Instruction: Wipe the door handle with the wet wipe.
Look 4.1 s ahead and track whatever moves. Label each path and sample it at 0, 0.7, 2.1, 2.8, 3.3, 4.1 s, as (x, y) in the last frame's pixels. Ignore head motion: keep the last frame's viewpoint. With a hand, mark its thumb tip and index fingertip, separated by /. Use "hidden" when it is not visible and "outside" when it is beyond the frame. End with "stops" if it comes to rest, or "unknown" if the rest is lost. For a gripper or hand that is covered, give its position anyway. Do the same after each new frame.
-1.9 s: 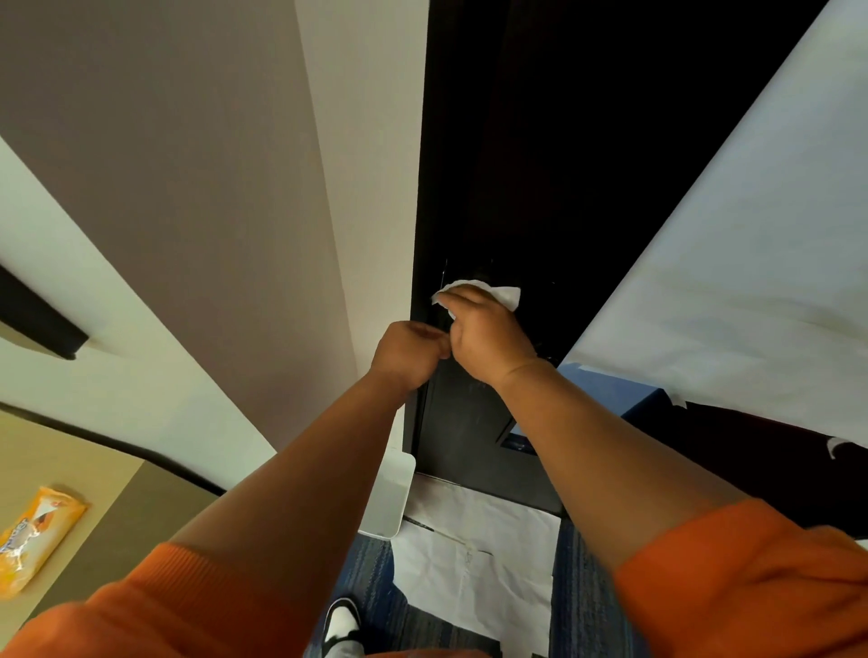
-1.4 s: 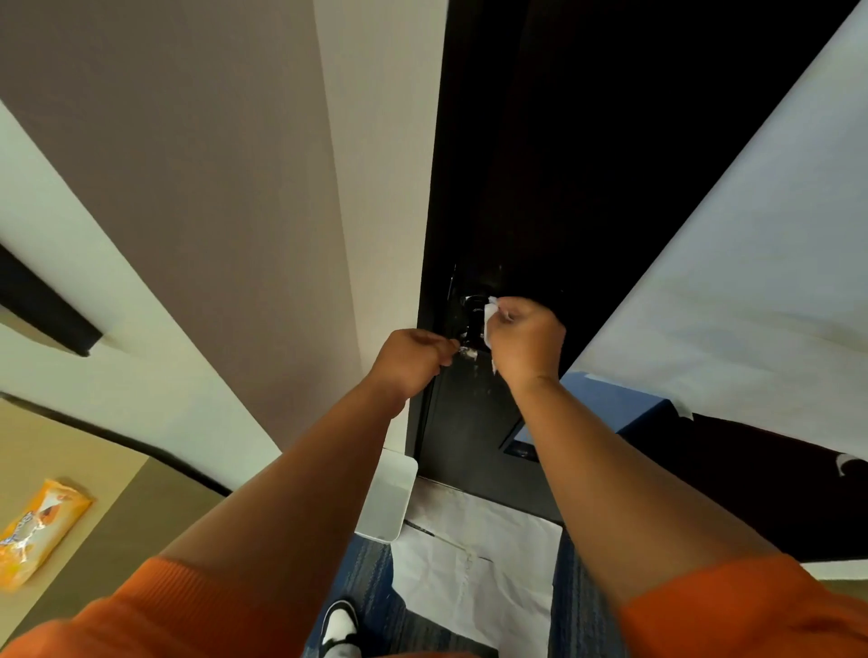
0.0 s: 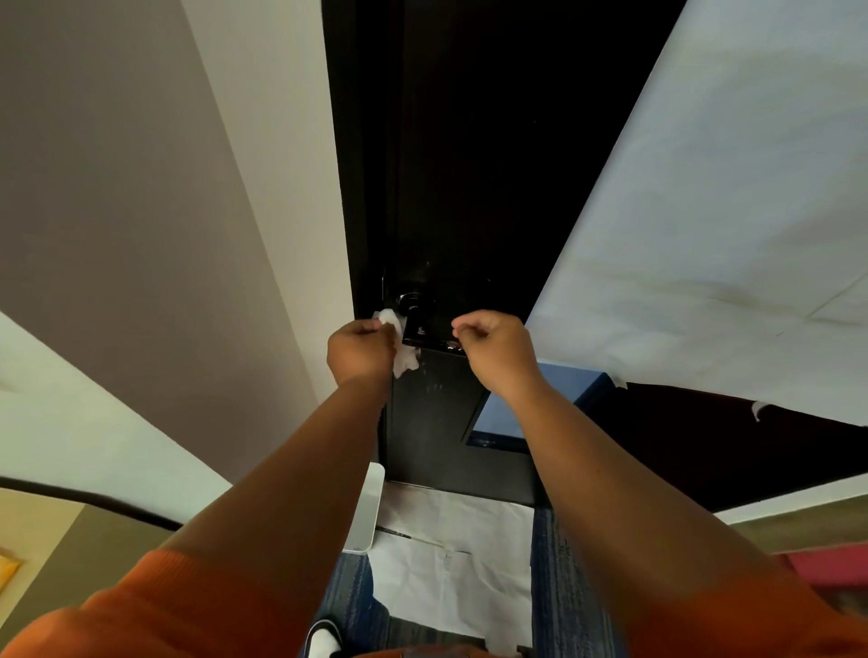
white wet wipe: (399, 342) (403, 305) (404, 314) (418, 341) (385, 310) hidden
left hand: (391, 332)/(387, 325) (396, 299)/(401, 302) (406, 318)/(407, 306) (398, 314)/(413, 309) (449, 322)/(430, 299) (421, 316)/(412, 293)

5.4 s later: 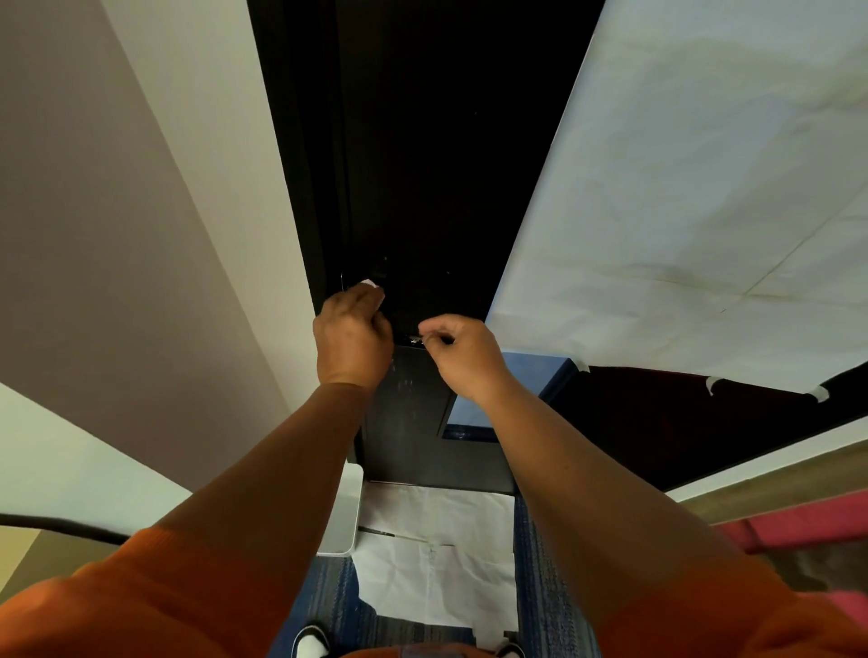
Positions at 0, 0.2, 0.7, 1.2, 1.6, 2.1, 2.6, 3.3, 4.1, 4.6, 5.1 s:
white wet wipe: (369, 285) (372, 283) (374, 285) (376, 287) (368, 359) (378, 308) stops
left hand: (374, 315)/(376, 292) (369, 319)/(375, 294) (371, 314)/(389, 304) (377, 299)/(389, 288) (356, 349)/(361, 337) (372, 305)/(371, 310) (371, 302)/(380, 302) (371, 302)/(375, 302) (368, 305)/(374, 303) (374, 305)/(371, 309) (367, 310)/(361, 307)
right hand: (429, 335)/(418, 325) (428, 335)/(418, 325) (428, 335)/(417, 325) (429, 335)/(418, 325) (429, 335)/(418, 324) (424, 336)/(415, 326) (427, 338)/(419, 325) (431, 336)/(433, 309) stops

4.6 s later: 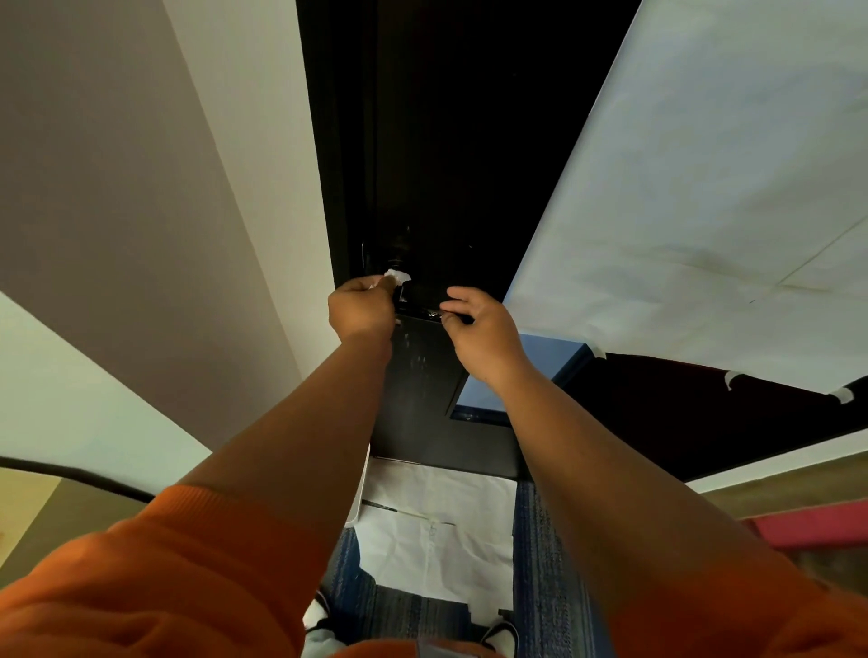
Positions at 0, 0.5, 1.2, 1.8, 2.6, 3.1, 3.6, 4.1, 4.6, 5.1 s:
white wet wipe: (396, 277) (400, 279) (390, 278) (423, 377) (460, 328) (463, 368) (403, 326) (394, 326) (375, 327) (374, 330)
left hand: (394, 276)/(390, 280) (386, 280)/(380, 278) (397, 280)/(397, 281) (416, 376)/(416, 376) (370, 345)/(380, 339) (349, 344)/(358, 343) (340, 338)/(351, 337) (338, 347)/(350, 345) (337, 353)/(347, 353) (339, 355)/(349, 354)
right hand: (449, 315)/(451, 289) (452, 312)/(452, 286) (454, 309)/(455, 285) (442, 368)/(455, 348) (463, 333)/(456, 311) (478, 368)/(473, 355) (414, 326)/(415, 342) (400, 327)/(398, 340) (378, 344)/(375, 320) (385, 355)/(374, 328)

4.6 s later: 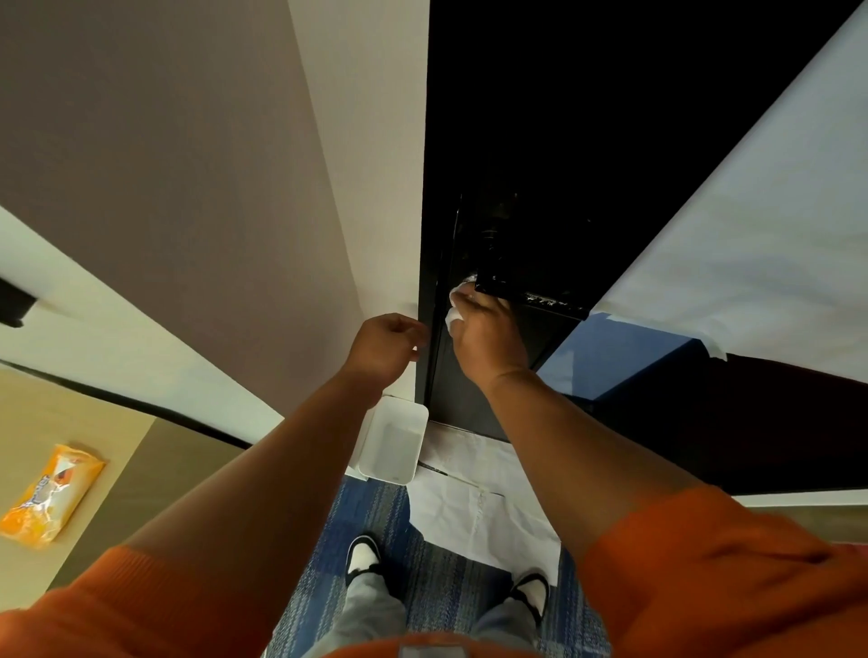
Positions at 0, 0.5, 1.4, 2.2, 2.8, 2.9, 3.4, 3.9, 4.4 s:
white wet wipe: (457, 303) (456, 306) (454, 333) (489, 306) (474, 302) (471, 301) (454, 291) (453, 284) (461, 279)
left hand: (417, 330)/(427, 331) (419, 333)/(431, 333) (453, 336)/(454, 335) (483, 299)/(476, 299) (469, 299)/(467, 305) (471, 301)/(468, 300) (475, 296)/(467, 299) (469, 292)/(471, 290) (461, 290)/(466, 283)
right hand: (459, 323)/(457, 295) (466, 335)/(456, 304) (501, 328)/(476, 337) (534, 355)/(524, 361) (542, 369)/(533, 376) (545, 370)/(534, 377) (550, 377)/(541, 384) (551, 371)/(542, 377) (575, 283)/(561, 279)

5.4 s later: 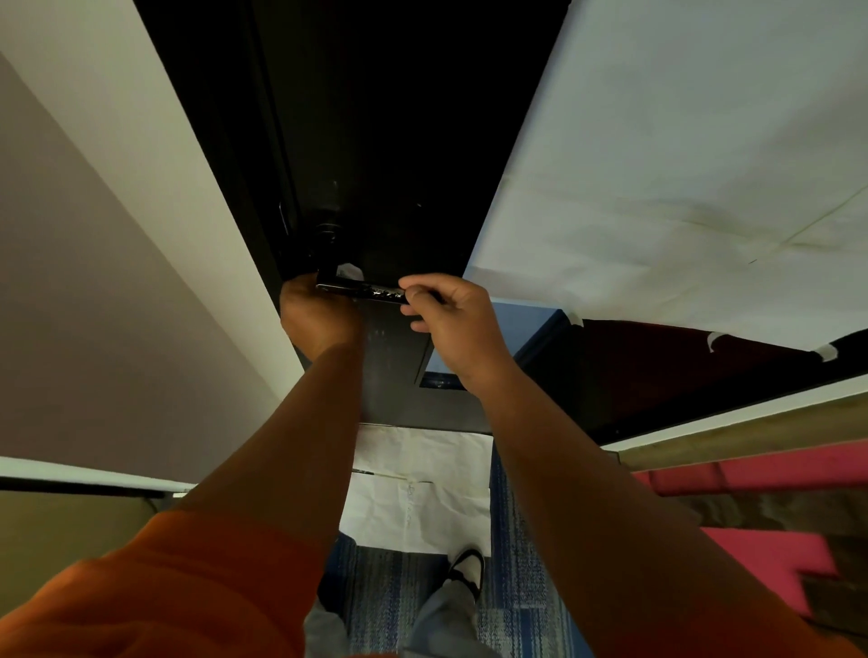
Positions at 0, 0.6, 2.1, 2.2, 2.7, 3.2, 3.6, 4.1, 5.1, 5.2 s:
white wet wipe: (349, 273) (383, 307) (348, 318) (349, 307) (315, 268) (349, 306) (324, 282) (342, 307) stops
left hand: (329, 278)/(323, 275) (354, 282)/(328, 268) (321, 297)/(325, 295) (324, 297)/(325, 297) (301, 329)/(315, 343) (313, 304)/(326, 301) (297, 322)/(316, 319) (273, 325)/(290, 319) (323, 308)/(327, 300) (323, 309)/(324, 301)
right hand: (415, 289)/(402, 279) (446, 267)/(416, 275) (353, 306)/(342, 293) (362, 300)/(359, 302) (318, 307)/(313, 267) (350, 314)/(348, 302) (330, 301)/(323, 309) (355, 307)/(349, 297) (345, 311)/(347, 297) (343, 307)/(343, 299)

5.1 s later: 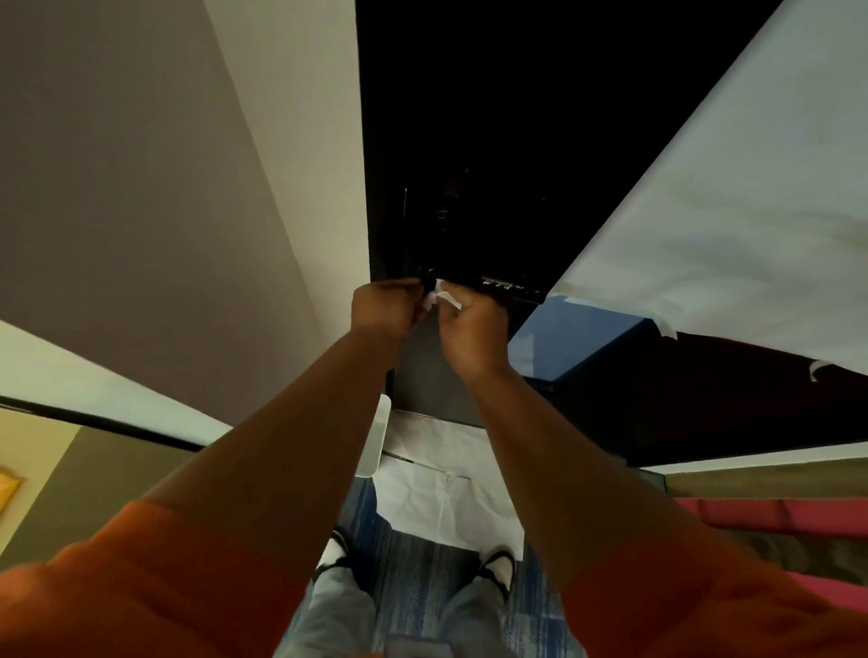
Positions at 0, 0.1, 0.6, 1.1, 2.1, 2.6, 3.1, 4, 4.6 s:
white wet wipe: (442, 298) (438, 299) (438, 296) (441, 300) (435, 302) (414, 318) (401, 309) (413, 275) (408, 260)
left hand: (419, 295)/(423, 287) (419, 295)/(422, 288) (417, 287)/(419, 285) (422, 273)/(411, 288) (416, 285)/(413, 296) (398, 319)/(395, 307) (410, 311)/(411, 308) (405, 279)/(416, 278) (419, 281)/(421, 262)
right hand: (441, 299)/(441, 286) (440, 295)/(438, 287) (439, 293)/(435, 283) (445, 298)/(442, 291) (440, 296)/(441, 289) (429, 320)/(431, 317) (428, 321)/(425, 302) (463, 302)/(457, 293) (467, 307)/(458, 299)

